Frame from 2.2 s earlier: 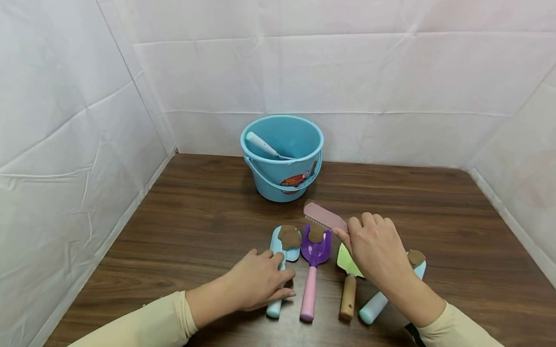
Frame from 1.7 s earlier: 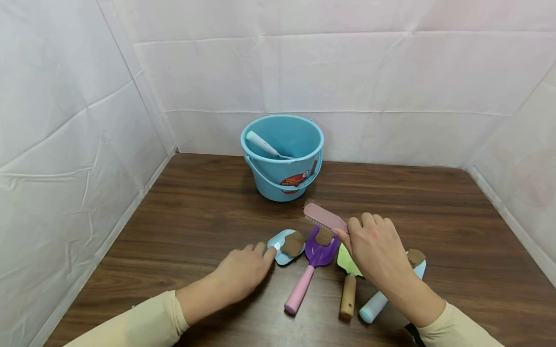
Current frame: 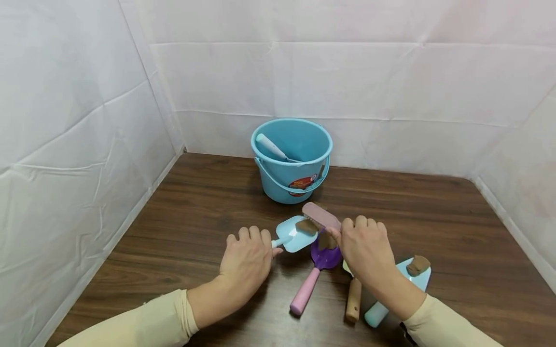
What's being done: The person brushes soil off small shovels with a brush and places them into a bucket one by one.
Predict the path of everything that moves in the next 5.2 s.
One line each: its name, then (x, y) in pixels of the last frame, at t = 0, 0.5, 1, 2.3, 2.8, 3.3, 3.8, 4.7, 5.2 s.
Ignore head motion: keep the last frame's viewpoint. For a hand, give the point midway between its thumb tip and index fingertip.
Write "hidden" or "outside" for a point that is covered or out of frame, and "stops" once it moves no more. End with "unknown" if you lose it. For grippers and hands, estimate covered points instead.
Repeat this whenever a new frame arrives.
pink brush: (323, 217) (306, 230) (301, 223) (317, 214) (298, 226) (309, 221) (334, 207) (310, 233) (304, 233)
light blue shovel with rounded blade: (281, 241) (278, 239) (273, 240) (275, 234) (279, 231) (283, 229) (280, 227) (278, 237) (285, 245)
left hand: (272, 245) (271, 243) (267, 244) (267, 238) (273, 232) (276, 231) (272, 231) (280, 236) (287, 245)
right hand: (341, 234) (325, 244) (324, 239) (335, 231) (319, 239) (330, 236) (350, 225) (336, 245) (329, 245)

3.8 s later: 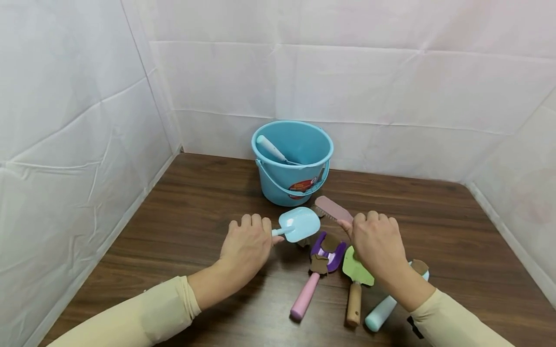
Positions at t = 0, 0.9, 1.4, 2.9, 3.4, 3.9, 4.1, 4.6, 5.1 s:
pink brush: (335, 210) (313, 236) (306, 236) (301, 239) (327, 211) (333, 209) (317, 218) (328, 213) (335, 210)
light blue shovel with rounded blade: (281, 230) (280, 240) (287, 248) (289, 251) (289, 248) (290, 251) (289, 249) stops
left hand: (272, 234) (282, 239) (289, 248) (291, 253) (288, 250) (288, 252) (288, 251) (284, 254) (284, 253)
right hand: (352, 228) (339, 249) (331, 248) (328, 250) (345, 233) (351, 230) (340, 238) (348, 232) (355, 229)

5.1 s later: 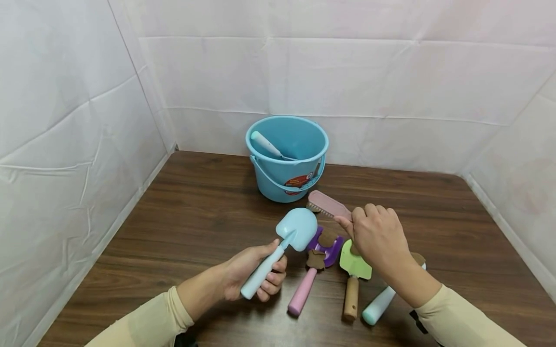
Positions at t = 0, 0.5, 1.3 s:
light blue shovel with rounded blade: (281, 248) (278, 243) (266, 196)
left hand: (280, 250) (275, 248) (258, 202)

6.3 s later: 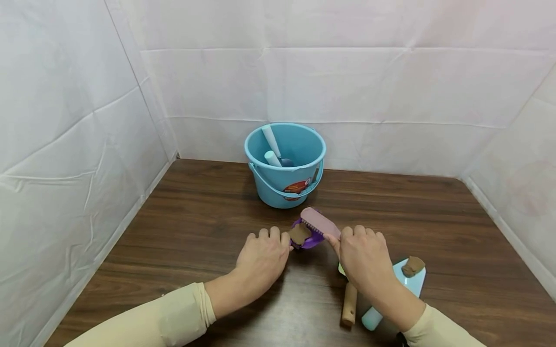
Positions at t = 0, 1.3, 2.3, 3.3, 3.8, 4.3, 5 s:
pink brush: (321, 224) (309, 232) (324, 216) (302, 239) (311, 225) (335, 217) (307, 230)
purple shovel with pink handle: (294, 244) (286, 240) (283, 241) (285, 241) (285, 241) (279, 241) (277, 239)
left hand: (286, 244) (277, 244) (275, 247) (277, 245) (276, 246) (273, 245) (279, 239)
right hand: (338, 243) (330, 246) (340, 236) (325, 250) (333, 241) (356, 233) (334, 236)

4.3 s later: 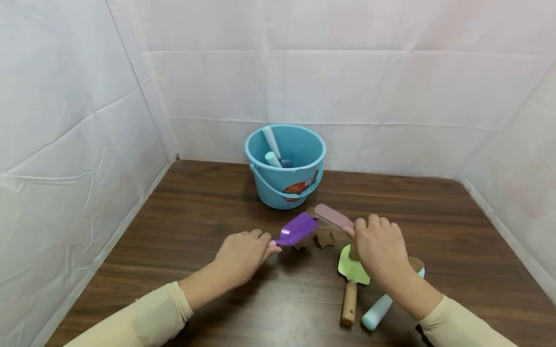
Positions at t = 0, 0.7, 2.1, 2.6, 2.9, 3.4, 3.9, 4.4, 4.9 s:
pink brush: (335, 217) (307, 230) (319, 218) (304, 235) (331, 212) (317, 221) (299, 244) (340, 207) (340, 207)
purple shovel with pink handle: (280, 241) (278, 239) (281, 250) (283, 252) (277, 250) (280, 251) (283, 252) (279, 251) (278, 249)
left hand: (273, 245) (279, 239) (281, 250) (282, 251) (276, 251) (279, 252) (281, 254) (277, 252) (276, 249)
right hand: (355, 233) (335, 236) (343, 235) (331, 247) (350, 232) (340, 237) (327, 255) (360, 227) (360, 227)

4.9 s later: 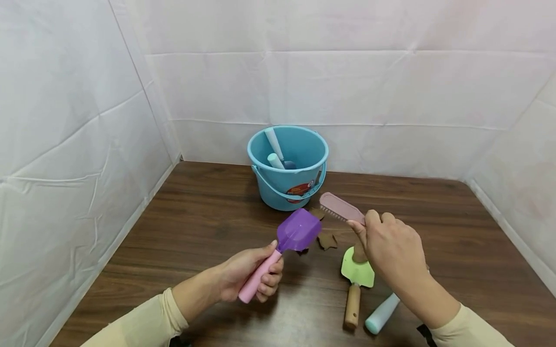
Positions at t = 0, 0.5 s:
purple shovel with pink handle: (280, 251) (269, 232)
left hand: (278, 251) (261, 236)

